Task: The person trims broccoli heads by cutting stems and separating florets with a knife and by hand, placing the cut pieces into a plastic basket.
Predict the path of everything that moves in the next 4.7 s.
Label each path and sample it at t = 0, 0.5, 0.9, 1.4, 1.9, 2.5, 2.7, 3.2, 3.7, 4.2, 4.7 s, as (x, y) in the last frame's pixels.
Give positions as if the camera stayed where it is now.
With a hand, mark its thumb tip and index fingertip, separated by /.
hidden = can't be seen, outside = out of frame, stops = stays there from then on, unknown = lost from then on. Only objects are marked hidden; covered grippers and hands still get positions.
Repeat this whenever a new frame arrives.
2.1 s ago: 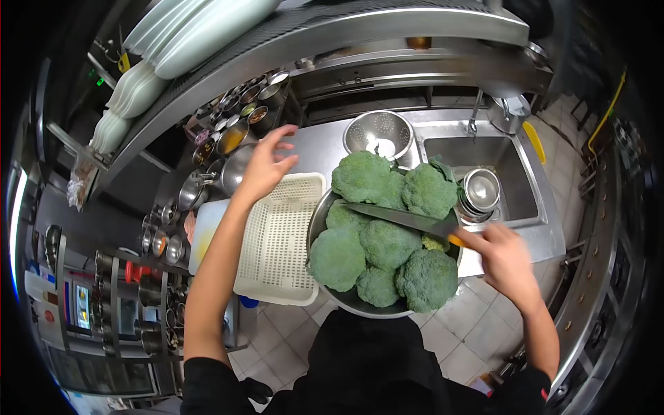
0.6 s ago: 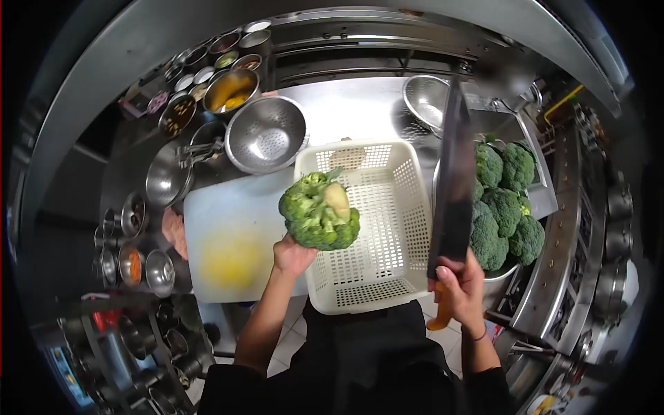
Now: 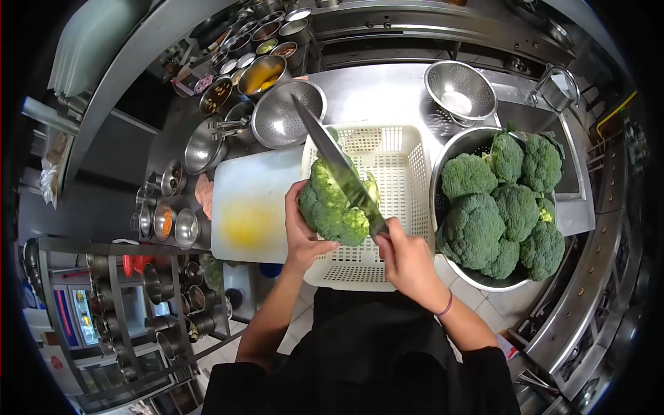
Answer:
chef's knife with orange handle: (351, 185) (381, 183) (302, 177) (342, 184) (371, 183) (380, 241) (395, 266) (369, 243) (374, 241) (401, 247) (350, 222)
broccoli head: (336, 202) (308, 185) (309, 193) (331, 189) (320, 167) (289, 151) (317, 161) (306, 158) (298, 153) (277, 147) (305, 160)
left hand: (337, 243)/(304, 179) (274, 191)/(295, 176) (273, 199)/(297, 177) (305, 201)/(314, 162) (299, 197)/(295, 148) (287, 194)/(256, 134) (308, 199)/(282, 152) (289, 197)/(274, 144) (274, 191)/(269, 139) (271, 192)/(246, 136) (275, 192)/(282, 141)
right hand: (381, 240)/(387, 235) (393, 239)/(400, 232) (346, 231)/(348, 226) (369, 229)/(379, 227) (391, 235)/(398, 235) (413, 288)/(422, 285) (408, 293)/(410, 292) (394, 295)/(406, 292) (400, 292)/(409, 287) (405, 301)/(414, 299) (379, 274)/(380, 266)

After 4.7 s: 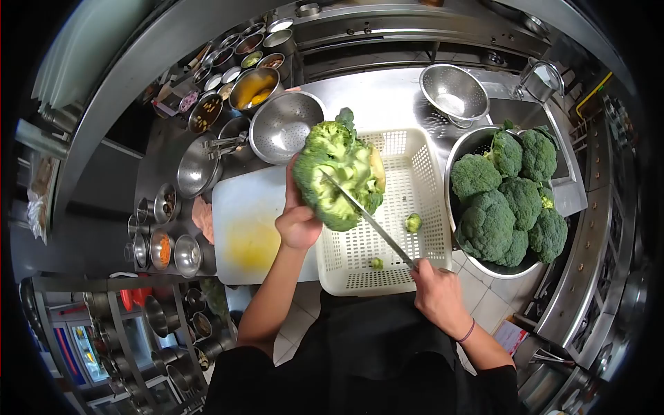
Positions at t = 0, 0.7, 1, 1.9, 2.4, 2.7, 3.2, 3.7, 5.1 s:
chef's knife with orange handle: (382, 232) (425, 222) (390, 217) (438, 192) (400, 186) (361, 220) (416, 195) (414, 180) (352, 202)
broccoli head: (338, 174) (326, 188) (344, 193) (330, 191) (345, 215) (349, 229) (348, 216) (321, 212) (339, 224)
left hand: (306, 210)/(303, 156) (280, 192)/(319, 177) (300, 195)/(328, 178) (289, 193)/(317, 173) (319, 212)/(326, 183) (334, 226)/(338, 192) (333, 222)/(329, 187) (287, 219)/(310, 196) (327, 244)/(328, 202)
right hand: (416, 279)/(418, 271) (436, 275)/(441, 266) (428, 265)/(430, 260) (437, 254)/(444, 246) (415, 265)/(423, 262) (395, 256)/(402, 254) (421, 240)/(428, 235) (408, 259)/(414, 247) (379, 260)/(384, 249)

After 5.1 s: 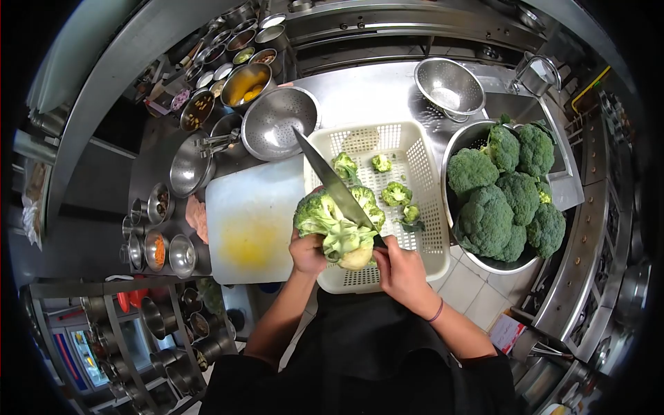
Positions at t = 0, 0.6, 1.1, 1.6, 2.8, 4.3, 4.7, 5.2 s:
chef's knife with orange handle: (348, 199) (442, 188) (418, 172) (414, 174) (393, 192) (383, 230) stops
broccoli head: (334, 222) (328, 215) (336, 210) (326, 185) (351, 182) (320, 212) (327, 228) (328, 228)
broccoli stem piece: hidden hidden hidden hidden hidden (389, 187) (404, 118) (426, 110)
left hand: (322, 242)/(323, 199) (314, 235)/(329, 207) (342, 230)/(299, 202) (311, 197)/(294, 161) (346, 189)/(326, 167) (300, 224)/(312, 196) (312, 241)/(316, 212) (313, 242)/(315, 213)
right hand: (376, 257)/(381, 246) (435, 234)/(443, 221) (396, 255)/(408, 243) (419, 220)/(427, 212) (396, 222)/(395, 215) (398, 191)/(394, 177) (417, 124)/(413, 110) (438, 121)/(438, 115)

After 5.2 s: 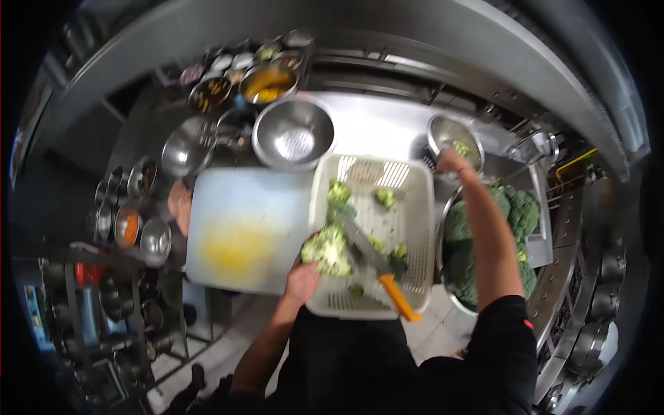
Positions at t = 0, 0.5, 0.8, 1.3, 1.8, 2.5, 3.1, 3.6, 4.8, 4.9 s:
chef's knife with orange handle: (376, 261) (376, 261) (371, 252) (440, 274) (432, 284) (429, 276) (429, 274) (433, 278) (427, 277) (414, 276)
broccoli head: (327, 251) (281, 247) (298, 252) (377, 278) (377, 278) (377, 278) (377, 278) (377, 278) (363, 233) (359, 232)
small steel colander: (455, 144) (439, 153) stops
broccoli floret: hidden hidden hidden (343, 225) (343, 225) (376, 221) (358, 228) (369, 207) hidden hidden
left hand: (314, 263)/(318, 234) (263, 257)/(282, 237) (292, 260)/(286, 235) (347, 220)/(349, 205) (349, 183)/(356, 177) (362, 218)/(371, 205) (355, 227)/(360, 220) (375, 207)/(374, 201) (347, 243)/(350, 211) (343, 242)/(346, 209)
right hand: (440, 170)/(441, 164) (388, 248)/(393, 228) (383, 286)/(383, 266) (431, 312)/(435, 308) (427, 324)/(433, 324) (428, 319)/(434, 317) (427, 315)/(435, 315) (428, 317)/(434, 316) (430, 320)/(437, 318) (421, 327)/(427, 314)

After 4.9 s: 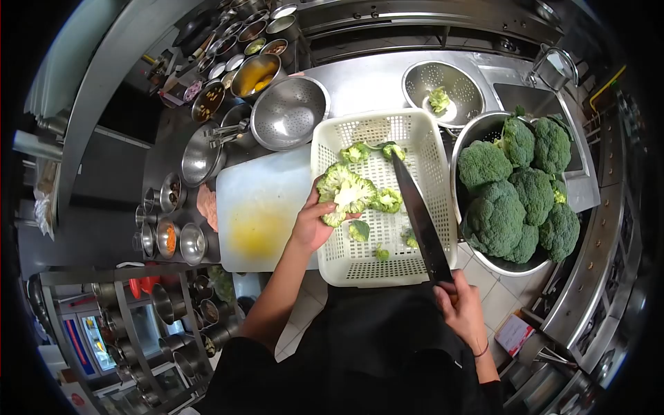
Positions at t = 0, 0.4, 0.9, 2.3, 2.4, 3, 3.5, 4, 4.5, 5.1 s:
chef's knife with orange handle: (425, 233) (417, 232) (416, 236) (407, 275) (407, 270) (413, 240) (407, 243) (404, 249) (411, 256) (418, 239)
broccoli head: (345, 193) (333, 197) (337, 194) (343, 216) (350, 221) (336, 197) (326, 196) (335, 188) (355, 194) (333, 190)
left hand: (333, 207)/(336, 172) (315, 197)/(332, 184) (333, 201)/(341, 189) (344, 231)/(333, 213) (343, 234)/(349, 218) (340, 214)/(330, 179) (315, 204)/(329, 176) (338, 198)/(323, 178) (355, 208)/(343, 183) (331, 194)/(326, 175)
right hand: (438, 292)/(445, 277) (433, 291)/(441, 280) (427, 293)/(434, 282) (448, 321)/(449, 308) (442, 313)/(444, 299) (428, 292)/(433, 276) (432, 289)/(438, 279) (440, 294)/(439, 286) (443, 299)/(443, 289) (431, 279)/(437, 268)

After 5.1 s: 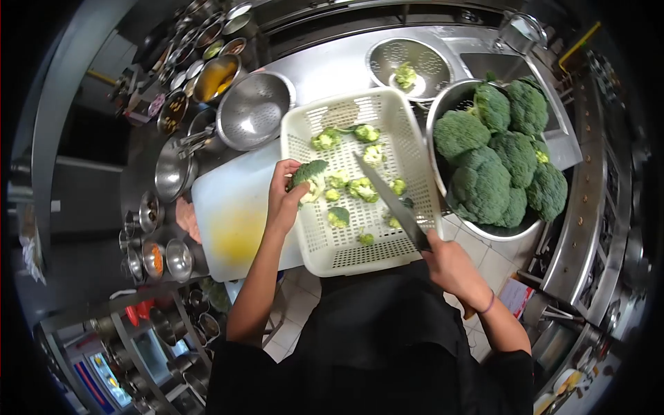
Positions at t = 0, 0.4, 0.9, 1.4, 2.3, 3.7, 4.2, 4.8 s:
chef's knife with orange handle: (405, 218) (410, 206) (388, 228) (389, 225) (394, 237) (413, 192) (504, 186) (477, 157)
broccoli head: (309, 181) (304, 204) (323, 200) (306, 182) (347, 189) (350, 175) (533, 181) (391, 172)
left hand: (307, 185)/(300, 167) (291, 191)/(307, 183) (303, 203)/(311, 182) (292, 189)/(286, 164) (326, 216)/(353, 202) (335, 163)/(350, 153) (512, 160)/(522, 175) (371, 151)/(407, 154)
right hand: (424, 256)/(429, 244) (423, 238)/(428, 225) (413, 275)/(419, 264) (421, 273)/(430, 265) (434, 274)/(428, 256) (428, 249)/(433, 230) (534, 244)/(541, 225) (459, 234)/(472, 215)

